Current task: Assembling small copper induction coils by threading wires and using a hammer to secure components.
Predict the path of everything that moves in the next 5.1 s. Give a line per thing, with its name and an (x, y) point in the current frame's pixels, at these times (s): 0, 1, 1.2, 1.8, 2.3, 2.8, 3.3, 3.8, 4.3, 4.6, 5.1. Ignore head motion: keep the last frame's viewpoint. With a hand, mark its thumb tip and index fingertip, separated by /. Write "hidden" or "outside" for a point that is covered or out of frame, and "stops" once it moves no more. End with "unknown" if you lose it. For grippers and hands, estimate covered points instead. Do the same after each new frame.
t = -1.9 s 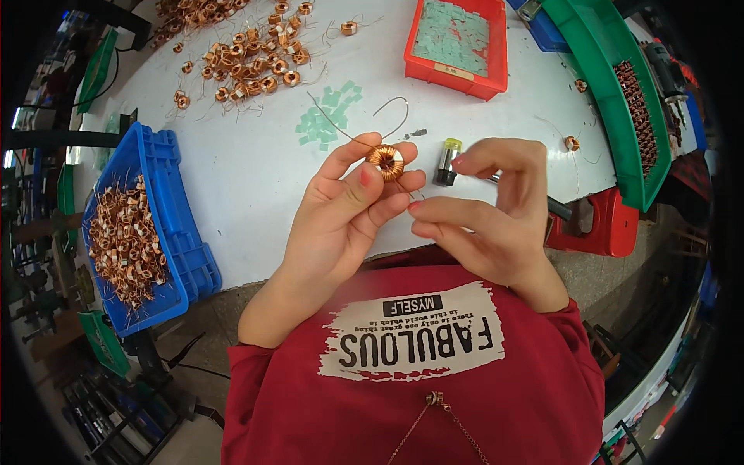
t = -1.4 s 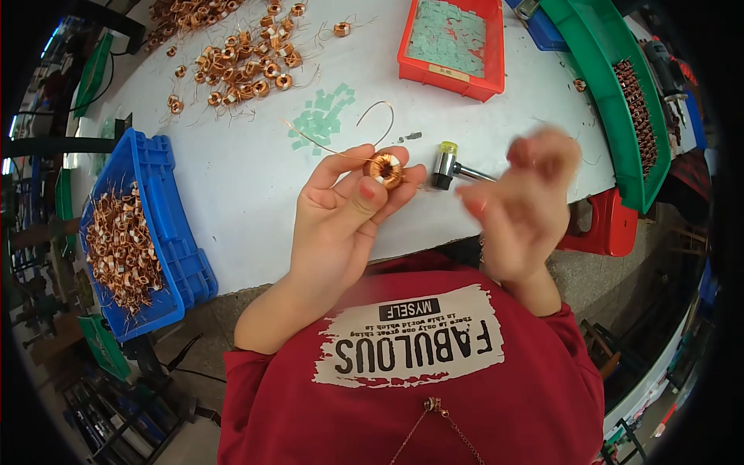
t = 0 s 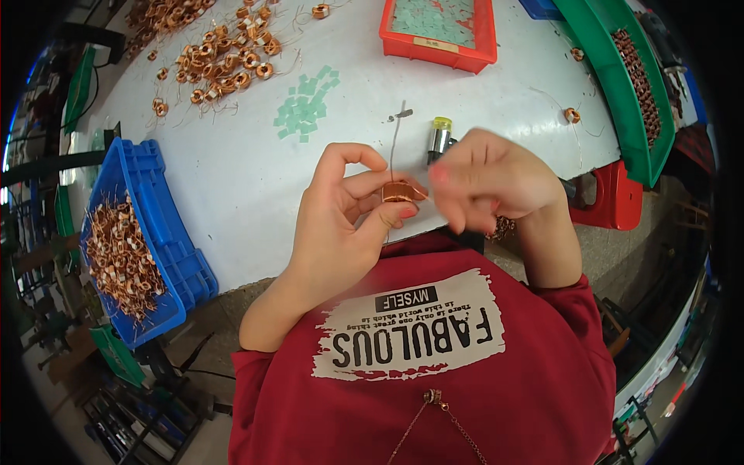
copper wire coil: (400, 192) (348, 162) (347, 159) (360, 168) (346, 143) (389, 197) (370, 198) (307, 201) (293, 186) (291, 183) (306, 183)
left hand: (405, 214)/(386, 164) (341, 164)/(340, 140) (340, 160)/(342, 139) (339, 159)/(356, 142) (331, 138)/(333, 113) (396, 196)/(392, 155) (378, 212)/(384, 206) (312, 208)/(326, 204) (298, 189)/(314, 187) (297, 186)/(312, 183) (304, 187)/(324, 176)
right hand: (438, 165)/(456, 209) (392, 191)/(382, 180) (388, 193)/(384, 180) (422, 167)/(418, 167) (394, 201)/(389, 191) (387, 164)/(382, 186) (430, 74)/(432, 94) (339, 64)/(339, 64) (339, 81)/(343, 74) (338, 81)/(343, 75) (330, 122)/(323, 115)

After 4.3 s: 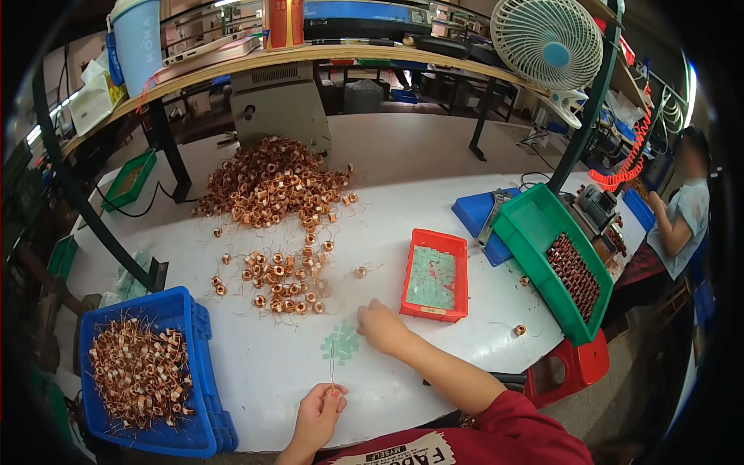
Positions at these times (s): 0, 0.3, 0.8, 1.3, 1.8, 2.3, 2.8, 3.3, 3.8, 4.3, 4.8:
copper wire coil: (332, 391) (332, 388) (343, 390) (368, 390) (371, 389) (372, 385) (375, 382) (371, 385) (346, 398) (312, 445) (314, 438)
small mallet with yellow tip and black handle: (494, 378) (494, 378) (494, 378) (494, 378) (494, 378) (494, 378) (494, 378) (494, 378) (482, 347) (394, 402) (375, 413)
small pale green spacer: hidden hidden hidden (377, 389) (373, 392) (373, 389) (378, 385) (356, 407) (333, 427) (312, 445) (314, 438)
left hand: (337, 393)/(347, 393) (336, 391)/(346, 391) (343, 392)/(354, 388) (368, 398)/(381, 391) (371, 399)/(384, 395) (371, 398)/(383, 392) (375, 397)/(386, 391) (376, 391)/(387, 398) (348, 402)/(363, 405) (311, 454)/(318, 455) (320, 447)/(319, 446)
right hand: (362, 324)/(365, 320) (362, 325)/(366, 321) (371, 356)/(368, 352) (388, 392)/(383, 387) (386, 395)/(375, 389) (384, 393)/(374, 387) (393, 387)/(380, 381) (489, 360)/(491, 350) (485, 379)/(487, 372) (398, 431)/(408, 426) (381, 432)/(394, 425)

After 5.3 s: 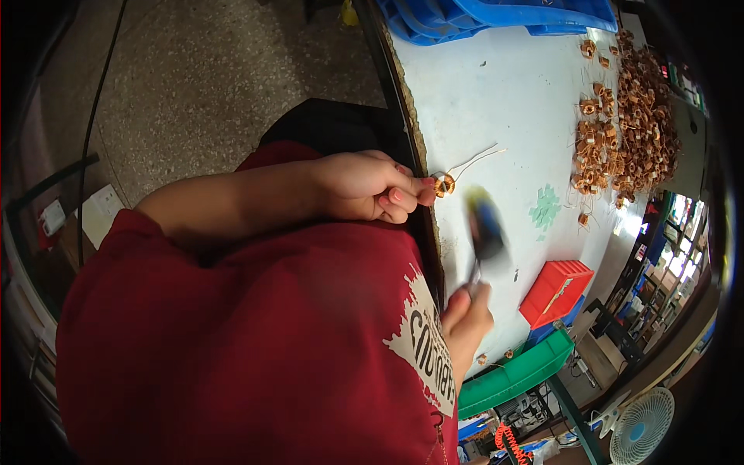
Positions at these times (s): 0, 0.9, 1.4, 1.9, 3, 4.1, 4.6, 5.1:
copper wire coil: (584, 219) (584, 219) (584, 219) (584, 219) (584, 219) (584, 219) (576, 213) (580, 289)
small mallet with yellow tip and black handle: (477, 273) (473, 260) (507, 302) (488, 294) (479, 346) (506, 354) (549, 380) (549, 380)
left hand: (423, 187)/(433, 191) (423, 193)/(429, 198) (569, 250)/(571, 254) unknown
right hand: (466, 296)/(462, 297) (473, 284)/(470, 288) (482, 306)/(471, 300) (464, 297)/(458, 294) (448, 333)/(438, 341) (474, 334)/(481, 345) (577, 220)/(577, 220) (585, 294)/(583, 290)

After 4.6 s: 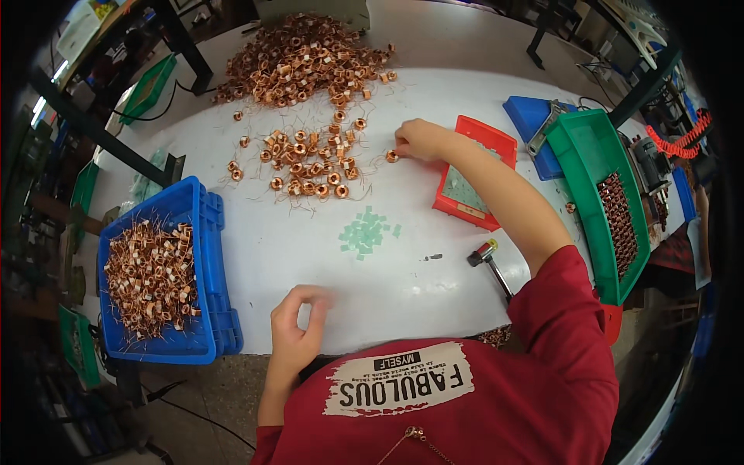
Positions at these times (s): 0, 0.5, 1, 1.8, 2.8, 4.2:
copper wire coil: (392, 156) (390, 251) (427, 303) (428, 310) (428, 327) (404, 288)
left hand: (325, 304)/(327, 297) (355, 250)/(366, 243) (431, 302)/(442, 293) (419, 315)/(434, 296) (415, 336)/(436, 308) (410, 296)/(413, 260)
right hand: (402, 150)/(403, 146) (407, 229)/(407, 225) (436, 291)/(439, 285) (437, 277)/(429, 287) (416, 277)/(419, 304) (445, 333)/(437, 313)

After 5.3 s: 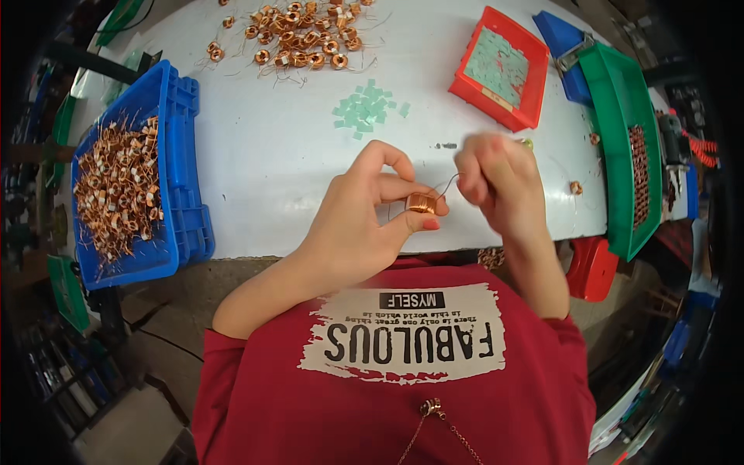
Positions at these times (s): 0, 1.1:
copper wire coil: (422, 205) (354, 150)
left hand: (427, 222)/(404, 187) (337, 140)/(371, 134)
right hand: (482, 138)/(456, 194) (413, 198)/(400, 189)

